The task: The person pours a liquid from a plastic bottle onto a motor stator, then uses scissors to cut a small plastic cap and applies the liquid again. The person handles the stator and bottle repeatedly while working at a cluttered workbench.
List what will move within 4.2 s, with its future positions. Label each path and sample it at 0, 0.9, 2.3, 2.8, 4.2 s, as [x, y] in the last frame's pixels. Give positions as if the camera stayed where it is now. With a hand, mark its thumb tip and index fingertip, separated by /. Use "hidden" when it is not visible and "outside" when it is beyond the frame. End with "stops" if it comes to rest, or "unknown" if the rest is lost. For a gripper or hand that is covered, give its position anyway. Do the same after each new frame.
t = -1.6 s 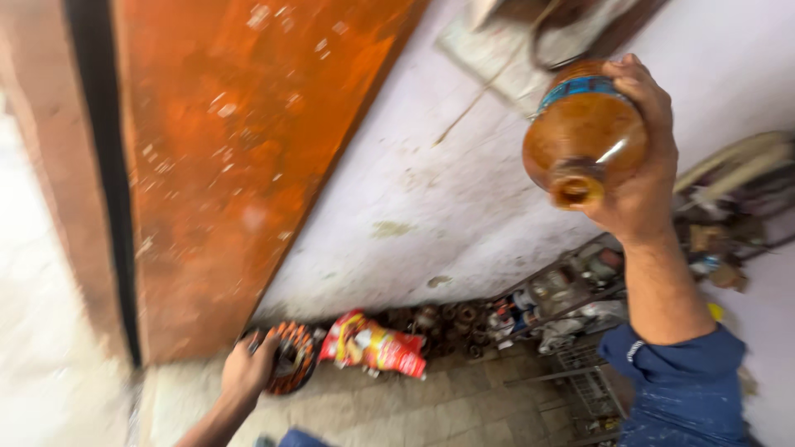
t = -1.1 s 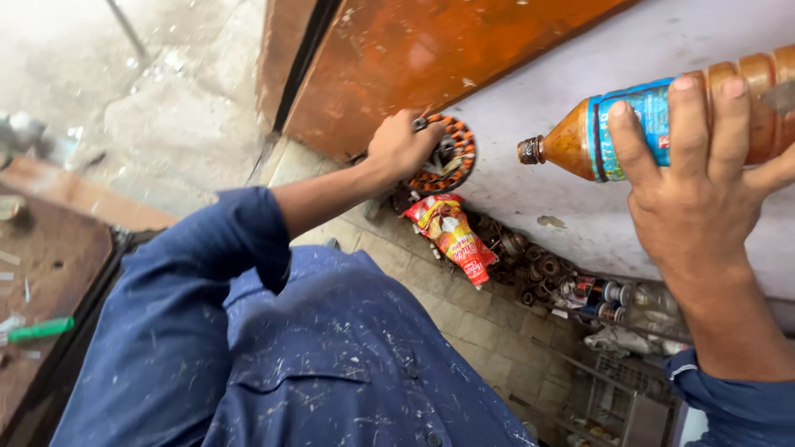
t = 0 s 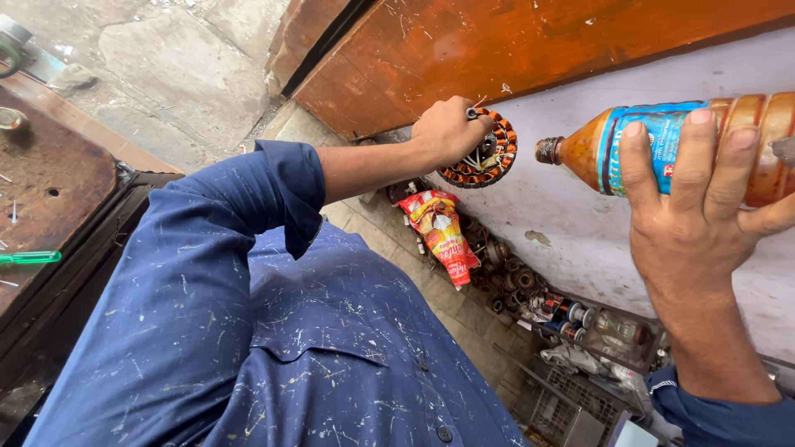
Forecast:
plastic bottle of amber liquid with blue label: [677, 149] [648, 156] [639, 162] [637, 151] [613, 149]
motor stator with copper windings: [478, 148] [475, 148] [481, 143] [481, 138] [473, 124]
left hand: [492, 120]/[473, 122] [485, 124]/[467, 125] [496, 112]/[477, 116] [491, 111]/[479, 105] [472, 94]/[461, 112]
right hand: [658, 179]/[640, 148] [643, 181]/[621, 145] [642, 187]/[630, 155] [650, 180]/[643, 144] [626, 175]/[615, 144]

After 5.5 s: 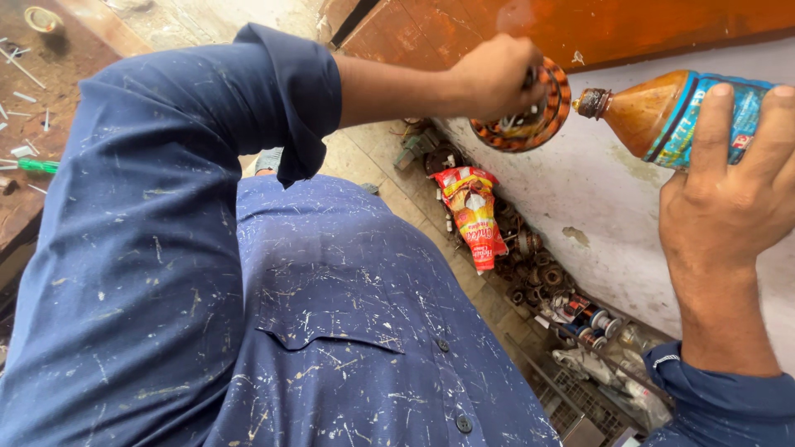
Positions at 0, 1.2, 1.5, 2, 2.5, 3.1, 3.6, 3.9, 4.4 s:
plastic bottle of amber liquid with blue label: [702, 120] [685, 101] [685, 97] [693, 88] [706, 73] [716, 117] [686, 163] [671, 169] [688, 152]
motor stator with copper windings: [522, 106] [527, 69] [529, 64] [526, 84] [531, 99] [516, 98] [537, 92] [536, 87] [533, 108]
left hand: [542, 85]/[528, 78] [529, 13]/[517, 26] [550, 23]/[531, 22] [513, 104]/[516, 90] [503, 123]/[504, 107] [495, 74]/[495, 95] [507, 63]/[506, 98] [506, 57]/[504, 92] [509, 82]/[524, 110]
right hand: [727, 169]/[725, 119] [717, 153]/[725, 100] [706, 148]/[710, 94] [719, 128]/[719, 78] [733, 125]/[735, 71] [726, 172]/[737, 118] [698, 216]/[710, 163] [685, 222]/[696, 169] [692, 204]/[718, 148]

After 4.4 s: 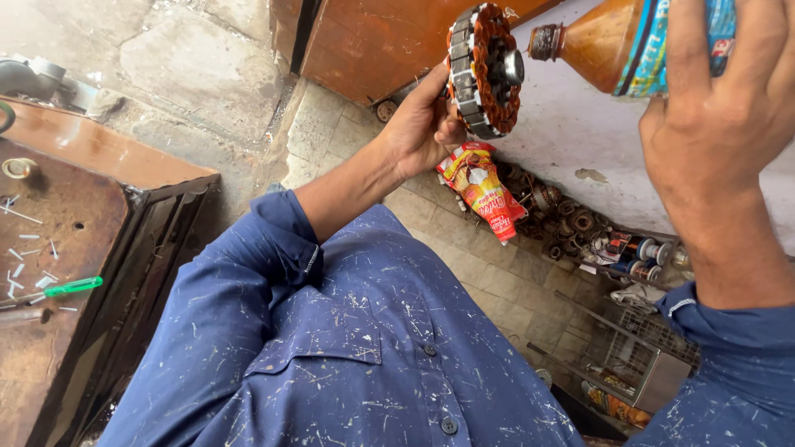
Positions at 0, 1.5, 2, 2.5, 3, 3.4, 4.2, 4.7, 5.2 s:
plastic bottle of amber liquid with blue label: [665, 43] [697, 29] [683, 102] [671, 111] [682, 65] [688, 97] [684, 87] [667, 131] [666, 125]
motor stator with copper windings: [484, 71] [499, 101] [494, 74] [513, 81] [516, 103] [496, 83] [492, 97] [503, 74] [512, 62]
left hand: [449, 58]/[476, 77] [464, 73]/[495, 80] [469, 69]/[489, 85] [484, 72]/[506, 86] [486, 92]/[501, 108] [474, 81]/[491, 95] [475, 95]/[484, 110] [482, 73]/[502, 90] [477, 61]/[486, 86]
right hand: [700, 95]/[691, 26] [720, 97]/[727, 22] [688, 142]/[702, 96] [676, 153]/[685, 103] [710, 131]/[716, 70] [704, 147]/[708, 94] [714, 135]/[707, 86] [678, 164]/[676, 118] [683, 165]/[690, 116]

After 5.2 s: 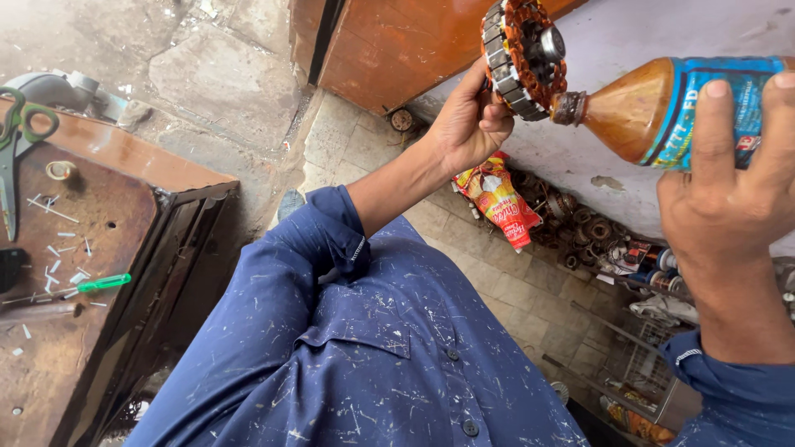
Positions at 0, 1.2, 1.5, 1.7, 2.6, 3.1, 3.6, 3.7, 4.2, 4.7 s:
plastic bottle of amber liquid with blue label: [689, 112] [661, 40] [560, 49] [457, 97] [268, 217] [225, 234] [210, 236] [210, 235] [221, 238] [219, 237]
motor stator with copper windings: [524, 56] [513, 101] [457, 110] [361, 124] [112, 388] [107, 401] stops
left hand: [488, 56]/[497, 81] [472, 82]/[484, 119] [405, 93]/[430, 116] [296, 125]/[328, 134] [65, 420]/[80, 426] outside outside outside outside outside
right hand: [709, 153]/[715, 101] [679, 94]/[700, 25] [548, 98]/[592, 20] [447, 143]/[469, 63] [277, 246]/[246, 187] [236, 263]/[207, 207] [220, 265]/[194, 211] [219, 266]/[194, 210] [224, 267]/[206, 206] [227, 267]/[204, 205]

